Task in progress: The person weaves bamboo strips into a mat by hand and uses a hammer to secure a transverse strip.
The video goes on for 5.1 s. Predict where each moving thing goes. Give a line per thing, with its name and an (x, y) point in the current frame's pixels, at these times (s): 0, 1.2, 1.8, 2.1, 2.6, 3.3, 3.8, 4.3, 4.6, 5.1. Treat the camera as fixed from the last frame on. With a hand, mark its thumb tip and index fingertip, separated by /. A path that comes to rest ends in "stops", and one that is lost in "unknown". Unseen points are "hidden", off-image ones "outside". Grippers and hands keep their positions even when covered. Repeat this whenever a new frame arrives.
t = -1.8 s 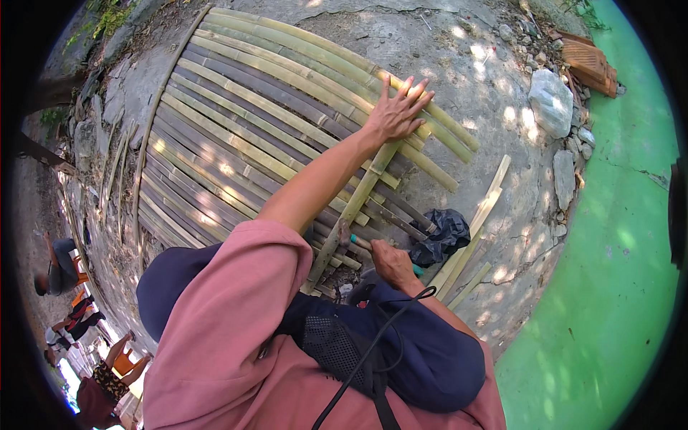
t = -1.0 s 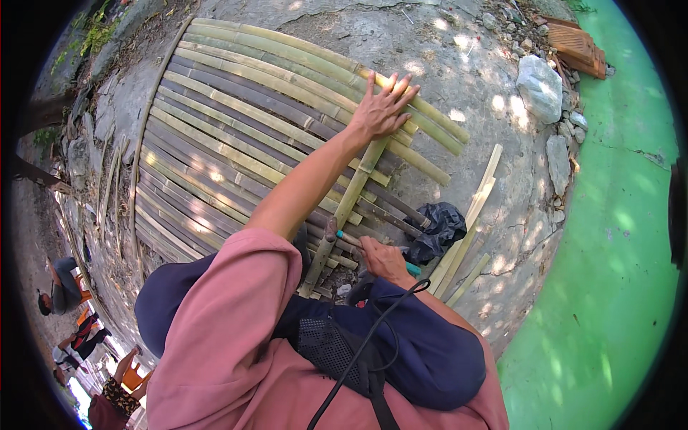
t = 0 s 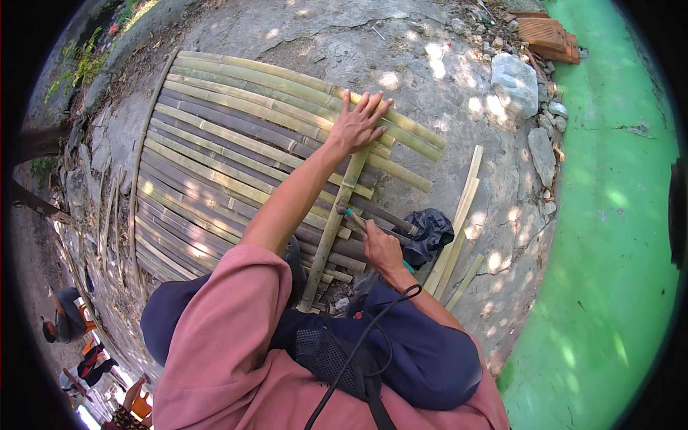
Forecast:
hammer with teal grip: (362, 224) (473, 282) stops
left hand: (383, 127)/(389, 99) (373, 119)/(380, 89) (348, 123)/(349, 92) (350, 115)/(345, 81) (367, 118)/(356, 97) (380, 132)/(367, 106) (380, 130)/(366, 97) (378, 131)/(364, 100) (379, 131)/(366, 100) (377, 126)/(361, 97)
right hand: (362, 237)/(366, 230) (470, 260)/(478, 256) (425, 228)/(429, 215) (420, 230)/(426, 217) (417, 239)/(421, 230) (426, 240)/(429, 231) (400, 154)/(420, 118) (401, 156)/(409, 126) stops

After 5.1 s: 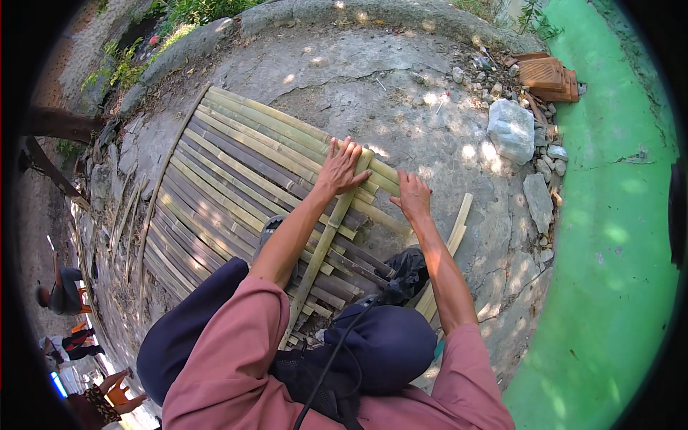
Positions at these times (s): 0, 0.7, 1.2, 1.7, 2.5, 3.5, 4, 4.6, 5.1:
left hand: (370, 173)/(358, 145) (360, 197)/(357, 161) (375, 191)/(368, 163) (378, 198)/(386, 191) (381, 204)/(393, 193) (378, 211)/(389, 200) (379, 212)/(389, 202) (372, 209)/(390, 190) (379, 166)/(379, 164)
right hand: (391, 199)/(401, 176) (388, 216)/(398, 194) (384, 216)/(395, 193) (418, 214)/(435, 196) (362, 228)/(367, 196) (390, 209)/(393, 190) (392, 215)/(393, 204) (432, 261)/(436, 251) (396, 291)/(397, 282)

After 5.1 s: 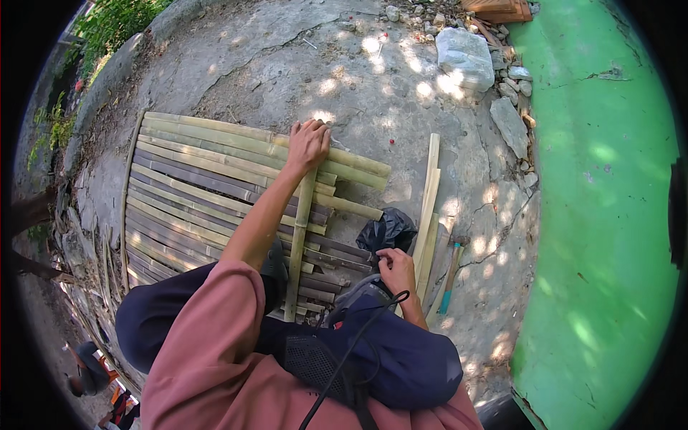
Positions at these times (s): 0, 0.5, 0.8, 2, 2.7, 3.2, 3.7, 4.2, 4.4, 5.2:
left hand: (327, 132)/(327, 129) (329, 131)/(326, 129) (311, 109)/(308, 98) (301, 157)/(301, 146) (316, 162)/(312, 142) stops
right hand: (384, 257)/(382, 247) (405, 237)/(408, 229) (397, 235)/(397, 229) (413, 232)/(412, 228) (334, 150)/(344, 146) (326, 149)/(336, 146) (324, 149)/(335, 147) (327, 154)/(338, 153) stops

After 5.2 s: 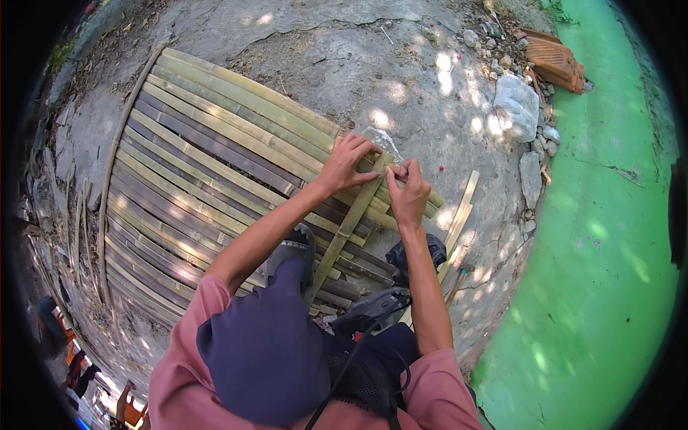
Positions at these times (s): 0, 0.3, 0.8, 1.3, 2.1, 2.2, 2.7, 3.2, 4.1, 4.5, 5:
hammer with teal grip: (459, 279) (459, 279) (459, 279) (459, 279) (471, 285) (492, 270) (404, 194) (407, 194) (408, 197) (408, 200) (398, 194)
right hand: (388, 169)/(402, 170) (387, 168)/(399, 169) (384, 168)/(396, 168) (479, 246)/(485, 238) (466, 289)/(470, 286) (485, 274)/(484, 272) (405, 212)/(410, 199) (403, 211)/(410, 198) (403, 214)/(410, 200) (402, 212)/(408, 200) (399, 210)/(404, 199)

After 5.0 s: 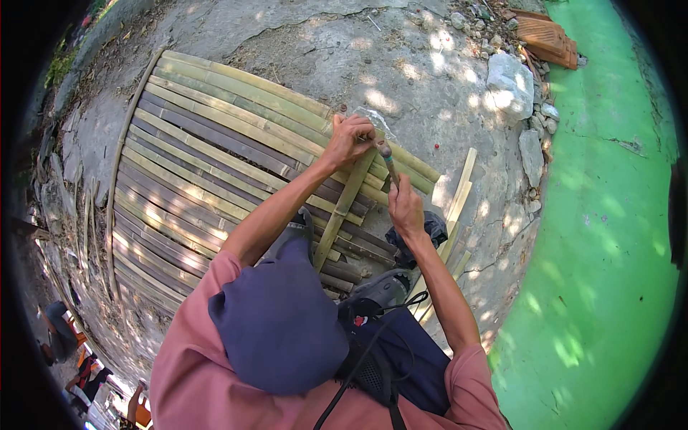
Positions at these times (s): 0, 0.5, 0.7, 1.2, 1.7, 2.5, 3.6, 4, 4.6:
hammer with teal grip: (391, 170) (411, 176) (406, 175) (394, 174) (393, 168) (396, 168) (413, 180) (412, 167) (408, 175)
left hand: (378, 146)/(370, 141) (380, 159)/(383, 122) (380, 166)/(382, 117) (377, 164)/(379, 120) (381, 164)/(380, 119) (381, 162)/(380, 118) (383, 161)/(381, 119) (382, 160)/(382, 119) (384, 166)/(387, 121)
right hand: (395, 187)/(400, 176) (405, 191)/(410, 181) (403, 192)/(407, 180) (395, 189)/(399, 178) (397, 187)/(401, 175) (399, 186)/(404, 174) (402, 186)/(406, 175) (411, 185)/(414, 178) (409, 194)/(413, 183)

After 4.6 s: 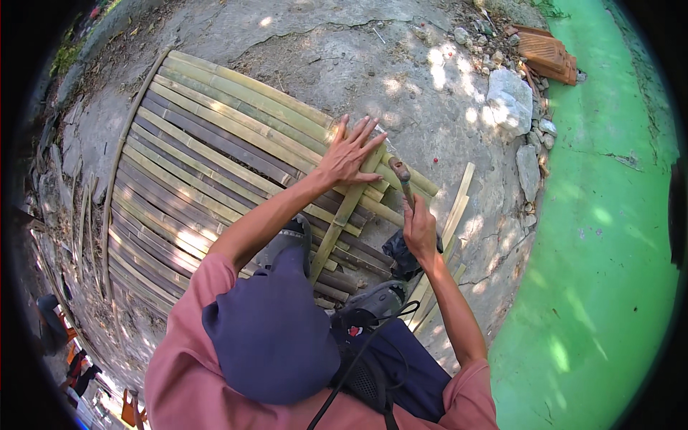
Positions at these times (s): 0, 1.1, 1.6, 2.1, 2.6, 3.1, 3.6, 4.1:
hammer with teal grip: (405, 187) (405, 175) (393, 180) (398, 180) (424, 205) (395, 176) (403, 169) (421, 172)
left hand: (381, 177)/(385, 132) (373, 168)/(374, 116) (352, 123)/(347, 114) (348, 124)/(340, 126) stops
right hand: (406, 205)/(410, 195) (405, 192)/(408, 182) (397, 195)/(400, 185) (398, 198)/(402, 189) (401, 195)/(404, 189) (400, 192)/(403, 186) (402, 187)/(405, 187) (409, 186)/(412, 184)

